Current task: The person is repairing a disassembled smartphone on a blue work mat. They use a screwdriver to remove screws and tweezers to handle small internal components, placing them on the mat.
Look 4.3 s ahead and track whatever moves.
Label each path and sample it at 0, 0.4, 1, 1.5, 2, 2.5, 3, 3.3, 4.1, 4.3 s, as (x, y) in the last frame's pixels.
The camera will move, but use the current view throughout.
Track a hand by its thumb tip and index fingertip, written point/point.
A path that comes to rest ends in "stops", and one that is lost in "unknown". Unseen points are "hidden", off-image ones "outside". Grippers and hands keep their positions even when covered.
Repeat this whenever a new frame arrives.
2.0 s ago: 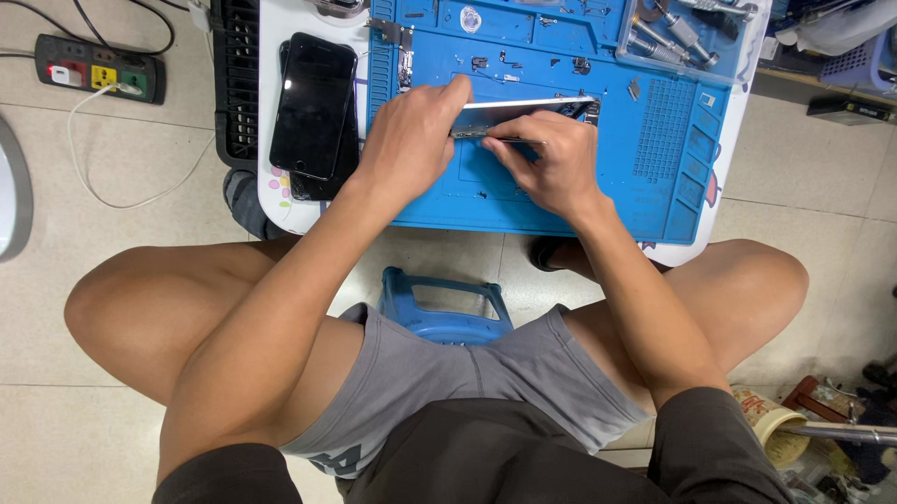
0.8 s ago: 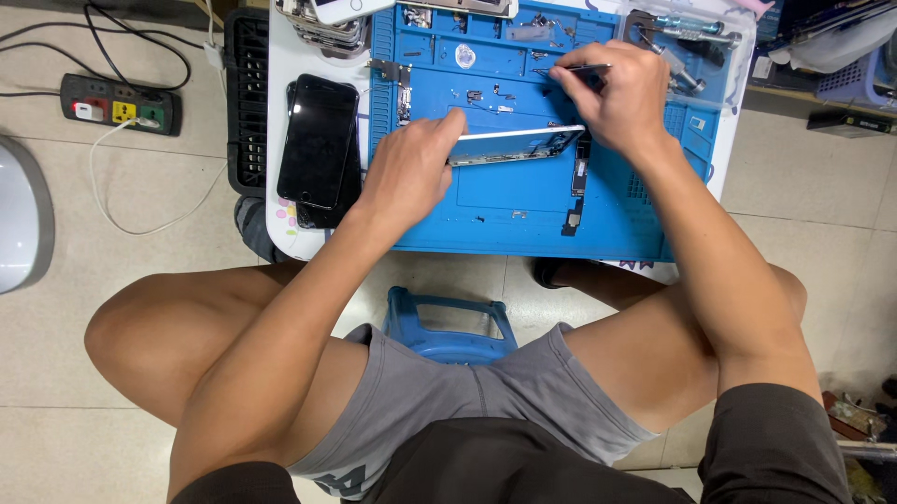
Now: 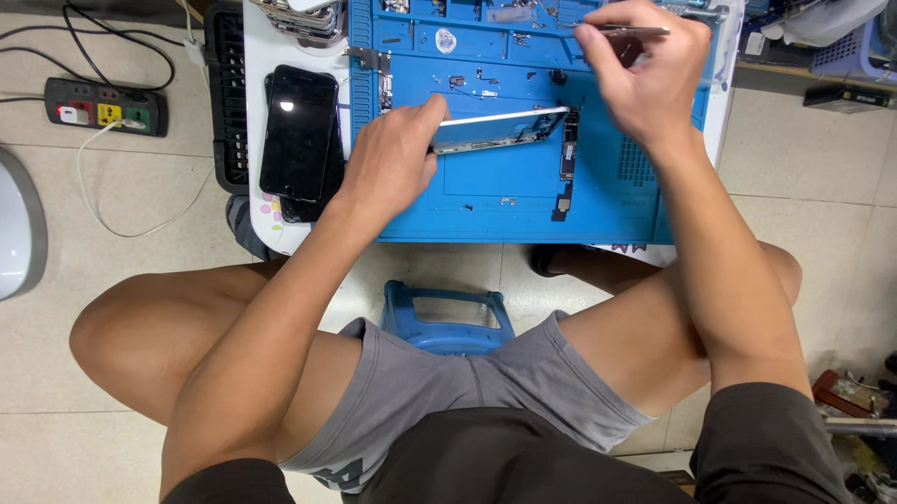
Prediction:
opened silver phone housing: (486, 132) (490, 130) (504, 126) (508, 118) (520, 118) (516, 125) (514, 132) (532, 139) (520, 146) (519, 145)
curved metal tweezers: (617, 31) (722, 87) (647, 162) (640, 162) (634, 160) (672, 170) (666, 168) (644, 176) stops
gray precision screwdriver: (663, 39) (663, 39) (663, 39) (663, 39) (663, 39) (663, 39) (663, 39) (663, 39) (750, 32) (742, 67)
left hand: (423, 152)/(435, 125) (439, 141)/(435, 135) (479, 139)/(479, 120) (483, 126)/(471, 123) (510, 130)/(509, 119) (489, 132)/(493, 137) (487, 137)/(484, 139) (510, 135)/(518, 140) (481, 132)/(486, 145) (473, 126)/(486, 143)
right hand: (582, 22)/(585, 24) (744, 106)/(734, 72) (648, 168)/(647, 153) (634, 167)/(642, 161) (636, 173)/(643, 170) (672, 166)/(679, 171) (644, 153)/(682, 168) (693, 45)/(696, 36) outside/(781, 12) (795, 8)/(773, 19)

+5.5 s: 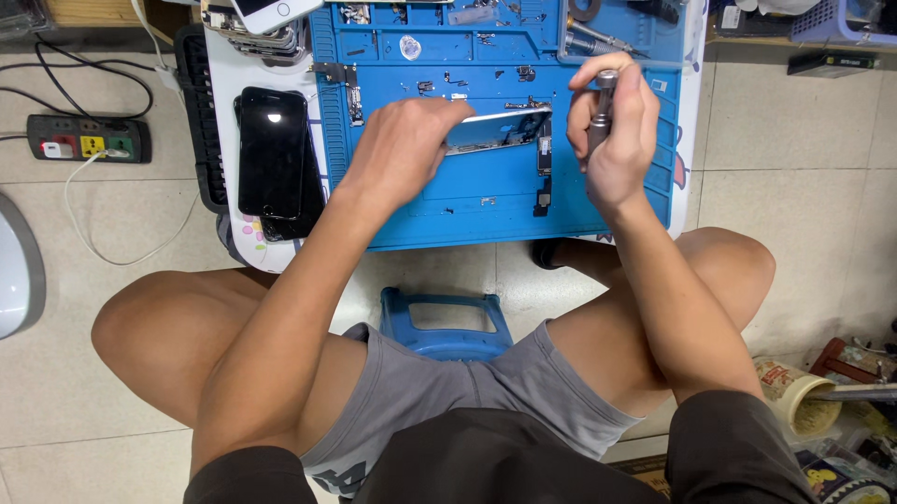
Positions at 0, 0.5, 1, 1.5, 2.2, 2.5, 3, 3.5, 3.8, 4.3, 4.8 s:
gray precision screwdriver: (601, 116) (623, 115) (535, 121) (493, 121) (488, 126) stops
left hand: (425, 139)/(459, 124) (425, 139)/(439, 136) (431, 139)/(446, 133) stops
right hand: (631, 70)/(574, 86) (655, 64)/(616, 74) (537, 122)/(530, 113) (496, 123)/(499, 106) (482, 126)/(488, 107) (482, 127)/(487, 108) (482, 126)/(486, 109) (481, 127)/(486, 110) (480, 127)/(487, 110) (482, 125)/(487, 110) (477, 119)/(480, 105)

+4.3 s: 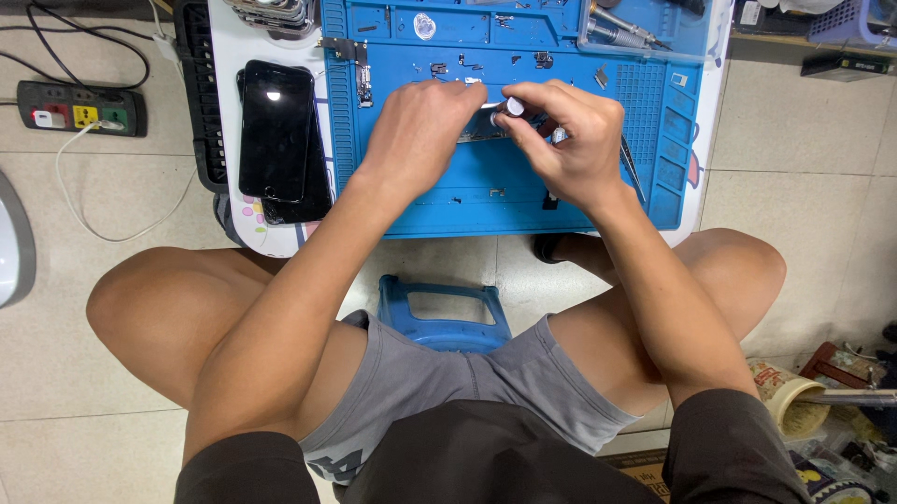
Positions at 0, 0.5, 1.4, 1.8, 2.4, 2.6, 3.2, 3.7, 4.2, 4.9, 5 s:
gray precision screwdriver: (506, 112) (502, 107) (503, 107) (502, 105) (497, 101) (496, 102) (489, 108) (486, 103) stops
right hand: (498, 111)/(505, 95) (494, 105)/(498, 90) (493, 105)/(498, 91) (493, 93)/(502, 86) (484, 97)/(497, 66) (487, 97)/(502, 101) (479, 103)/(495, 94) (476, 103)/(488, 101) (486, 104)/(487, 96) (475, 107)/(492, 97) (484, 108)/(482, 99)

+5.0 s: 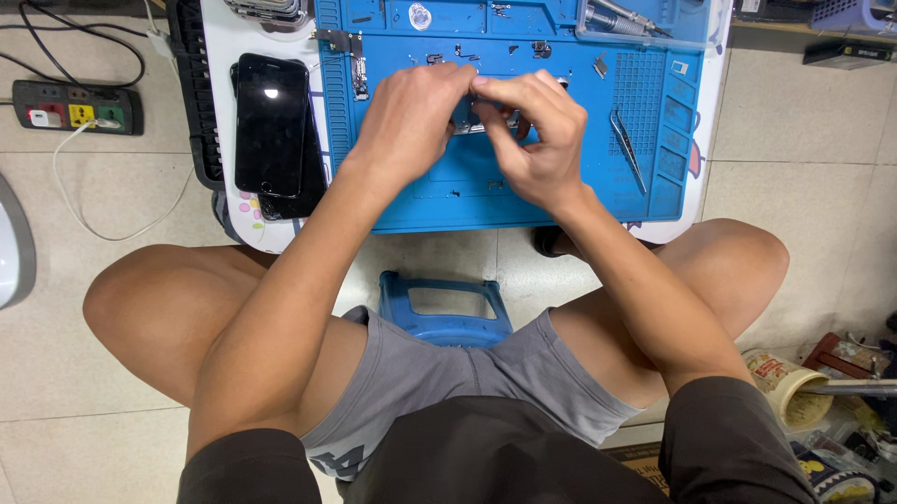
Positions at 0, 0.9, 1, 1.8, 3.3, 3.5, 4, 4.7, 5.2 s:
opened silver phone housing: (474, 115) (474, 114) (473, 113) (477, 110) (479, 111) (481, 111) (494, 109) stops
gray precision screwdriver: (478, 95) (482, 96) (482, 97) (487, 105) (498, 102) (504, 115) (535, 128) (539, 115) (540, 114)
left hand: (438, 120)/(462, 94) (446, 116)/(469, 92) (439, 111)/(466, 94) (443, 113)/(460, 95) (434, 110)/(457, 98) (448, 125)/(457, 103) (453, 118)/(458, 105) stops
right hand: (481, 98)/(478, 88) (485, 100)/(482, 82) (489, 97)/(486, 89) (474, 110)/(494, 99) (500, 101)/(507, 91) (505, 112)/(520, 89) (511, 122)/(513, 126) (515, 108)/(523, 112) (517, 106)/(524, 110)

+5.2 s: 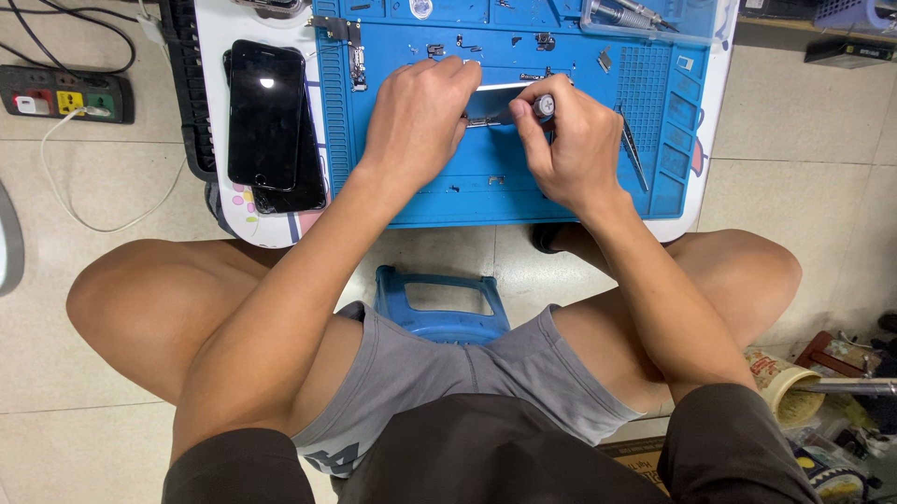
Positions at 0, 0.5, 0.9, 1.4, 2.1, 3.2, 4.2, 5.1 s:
gray precision screwdriver: (542, 109) (543, 107) (533, 103) hidden hidden hidden (579, 94) (702, 8)
right hand: (519, 100)/(526, 105) (518, 99)/(525, 103) (517, 94)/(525, 84) (503, 72)/(494, 53) (511, 80)/(495, 61) (510, 76)/(499, 67) (604, 64)/(587, 49) outside

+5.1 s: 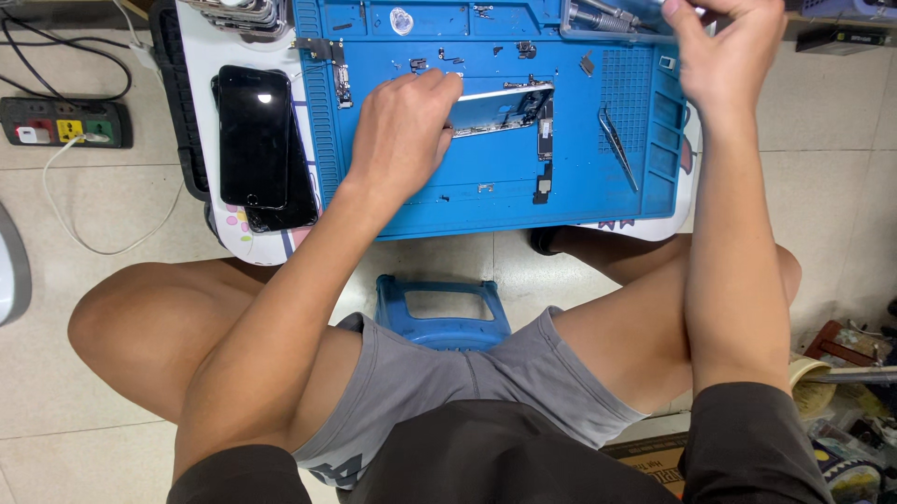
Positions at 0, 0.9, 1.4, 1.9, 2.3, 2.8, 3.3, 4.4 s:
curved metal tweezers: (617, 147) (617, 145) (671, 127) (595, 136) (524, 139) (511, 139) (509, 140) (511, 153)
gray precision screwdriver: (676, 11) (643, 19) stops
right hand: outside (616, 152)/(624, 152) (658, 124)/(655, 116) (579, 130)/(571, 124) (512, 139)/(510, 134) (505, 142)/(502, 135) (505, 141)/(500, 134) (498, 153)/(494, 145)

